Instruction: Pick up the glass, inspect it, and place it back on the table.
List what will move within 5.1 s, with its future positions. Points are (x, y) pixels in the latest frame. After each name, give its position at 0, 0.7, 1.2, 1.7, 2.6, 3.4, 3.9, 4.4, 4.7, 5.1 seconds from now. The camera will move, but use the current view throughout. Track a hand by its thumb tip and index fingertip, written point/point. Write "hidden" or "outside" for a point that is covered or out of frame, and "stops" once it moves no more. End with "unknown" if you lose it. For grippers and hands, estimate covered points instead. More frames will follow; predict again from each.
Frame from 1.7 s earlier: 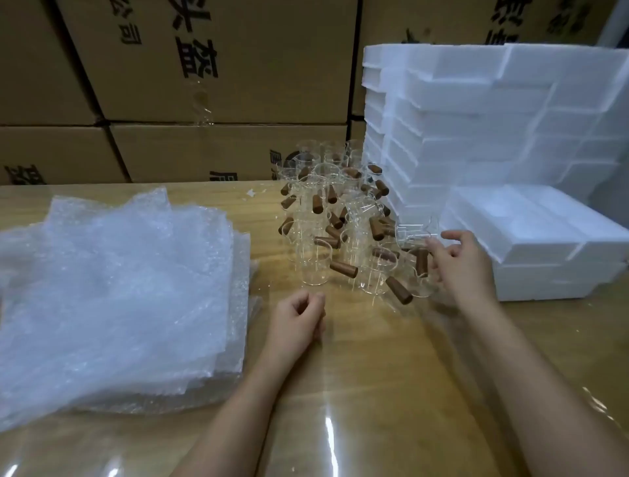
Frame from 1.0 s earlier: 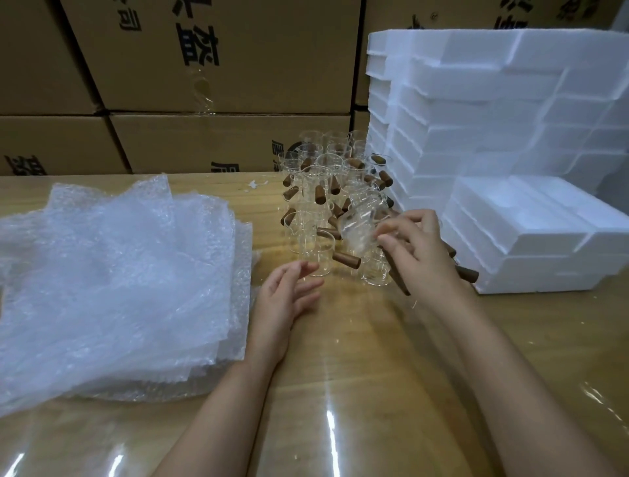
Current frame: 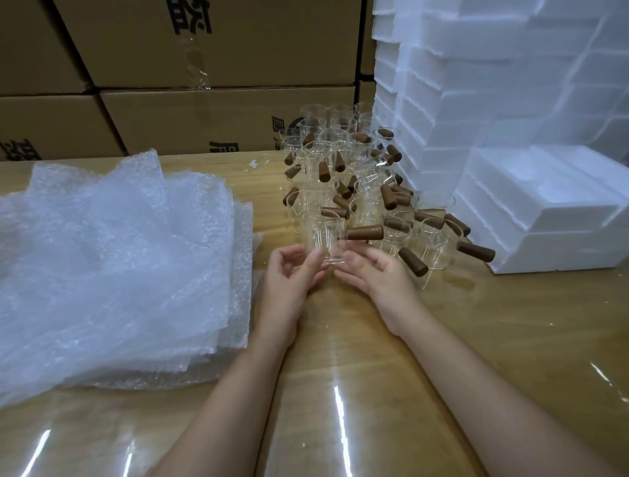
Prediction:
glass cup with wooden handle: (328, 239) (336, 238) (335, 240) (329, 244) (326, 256) (325, 265) (314, 263) (322, 272) (326, 264) (317, 261)
left hand: (321, 250)/(307, 246) (329, 257)/(317, 248) (349, 263)/(314, 245) (334, 259)/(314, 245) (341, 270)/(314, 230) (360, 281)/(326, 248) (345, 272)/(315, 239) (344, 279)/(337, 252) (355, 280)/(338, 242) (345, 276)/(320, 241)
right hand: (344, 254)/(340, 243) (355, 248)/(344, 243) (350, 251)/(343, 246) (352, 256)/(344, 244) (370, 242)/(365, 262) (376, 249)/(355, 263) (349, 258)/(334, 244) (325, 275)/(312, 249) (325, 268)/(327, 236) (340, 264)/(328, 249)

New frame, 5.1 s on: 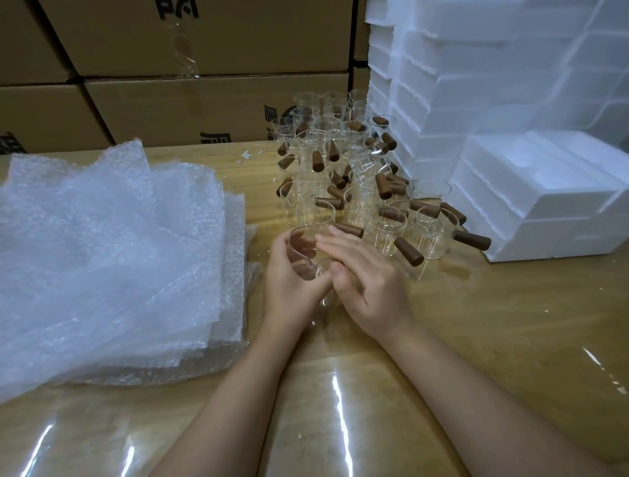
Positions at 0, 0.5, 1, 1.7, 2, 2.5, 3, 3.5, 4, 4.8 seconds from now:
glass cup with wooden handle: (311, 253) (314, 265) (319, 252) (326, 256) (332, 243) (321, 240) (312, 238) (327, 262) (349, 264) (317, 254)
left hand: (340, 268)/(314, 232) (335, 270)/(323, 244) (345, 270)/(320, 232) (359, 272)/(310, 221) (349, 268)/(317, 217) (322, 264)/(299, 216) (314, 263)/(291, 220) (335, 265)/(338, 224) (329, 277)/(356, 236) (298, 233)/(295, 228)
right hand: (334, 255)/(322, 240) (312, 273)/(304, 243) (319, 263)/(325, 254) (351, 238)/(343, 226) (360, 229)/(336, 219) (315, 266)/(312, 225) (323, 258)/(324, 224) (334, 251)/(332, 216) (362, 235)/(341, 249) (314, 275)/(308, 269)

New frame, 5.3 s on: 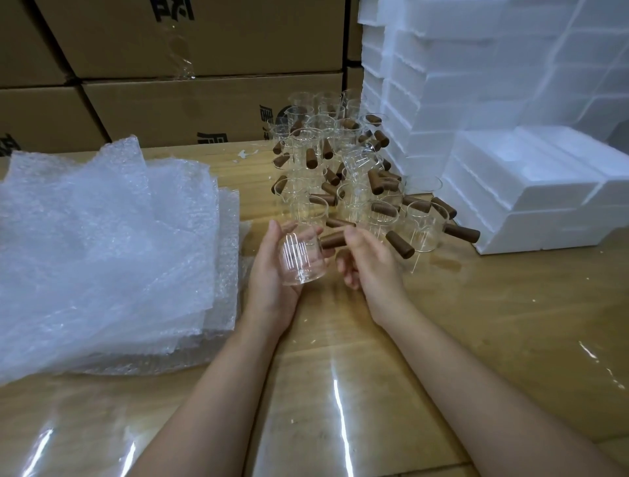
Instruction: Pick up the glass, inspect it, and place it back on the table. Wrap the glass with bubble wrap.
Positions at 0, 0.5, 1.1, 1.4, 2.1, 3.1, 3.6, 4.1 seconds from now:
glass cup with wooden handle: (302, 255) (332, 235) (314, 222) (322, 230) (334, 244) (326, 264) stops
bubble wrap pouch: (88, 235) (88, 235) (88, 235) (88, 235) (88, 235) (88, 235) (88, 235) (64, 201)
left hand: (274, 218)/(305, 220) (328, 243)/(312, 226) (287, 222)/(323, 230) (295, 225)/(338, 237) (335, 255)/(324, 235) (339, 279)/(310, 254) (258, 170)/(237, 176) (107, 197)/(121, 208)
right hand: (344, 229)/(333, 236) (354, 227)/(356, 218) (347, 232)/(342, 207) (336, 233)/(335, 213) (349, 240)/(341, 216) (343, 269)/(338, 231) (339, 257)/(339, 229) (339, 255)/(337, 233)

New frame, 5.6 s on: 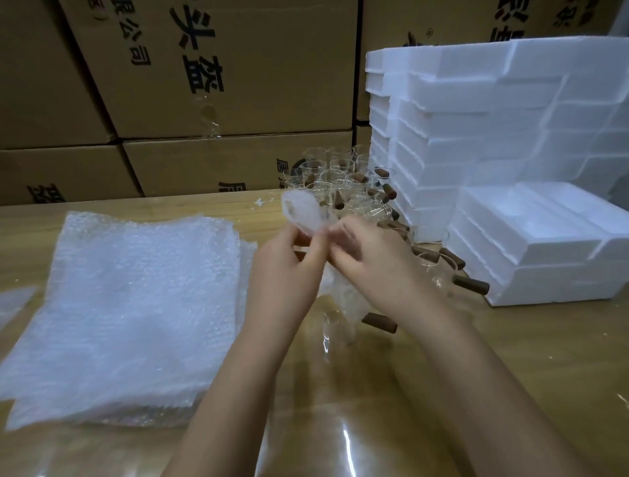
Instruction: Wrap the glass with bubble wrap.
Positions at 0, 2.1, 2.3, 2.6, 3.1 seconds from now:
bubble wrap pouch: (319, 246) (367, 292) (342, 283) (326, 281) (321, 289)
left hand: (327, 225)/(325, 245) (340, 229)/(332, 249) (305, 223)/(297, 242) (267, 214)/(267, 225) (271, 222)/(270, 212)

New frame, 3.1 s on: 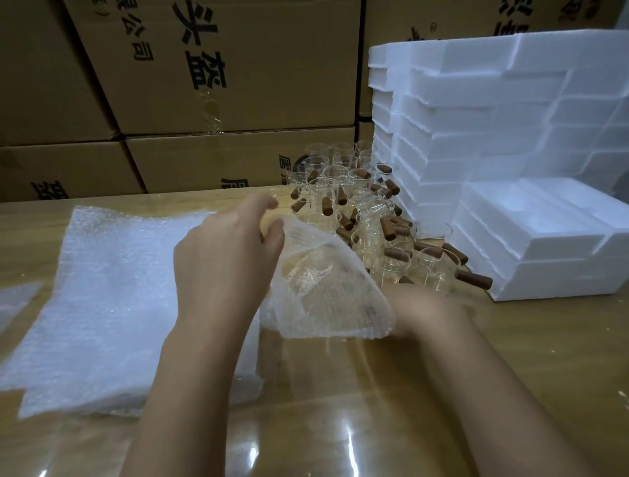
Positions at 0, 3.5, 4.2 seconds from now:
glass cup with wooden handle: (342, 315) (345, 294) (344, 307)
bubble wrap pouch: (324, 283) (370, 293) (365, 329)
left hand: (276, 216)/(274, 206) (317, 250)/(345, 250) (340, 270)/(361, 264)
right hand: (378, 317)/(374, 315) (377, 304)/(371, 321) (339, 276)/(329, 249)

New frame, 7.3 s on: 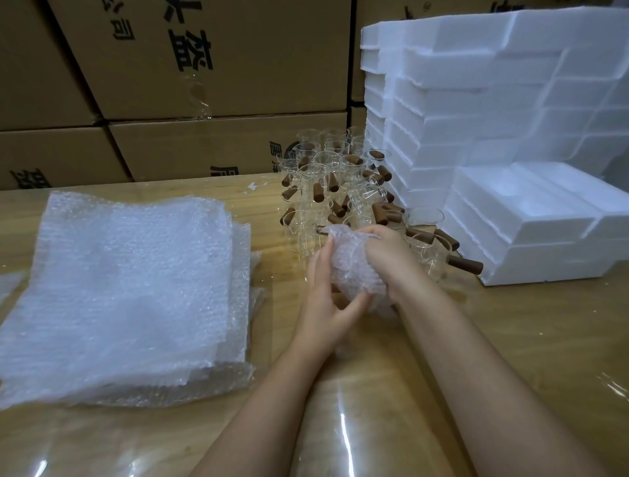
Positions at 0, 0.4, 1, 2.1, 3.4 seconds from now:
glass cup with wooden handle: (352, 268) (321, 263) (325, 265) (323, 265) (316, 268)
bubble wrap pouch: (354, 268) (325, 265) (327, 265) (323, 265) (316, 268)
right hand: (358, 243)/(346, 238) (326, 255)/(318, 231) (334, 253)/(330, 231) (327, 267)/(334, 244) (320, 271)/(324, 243)

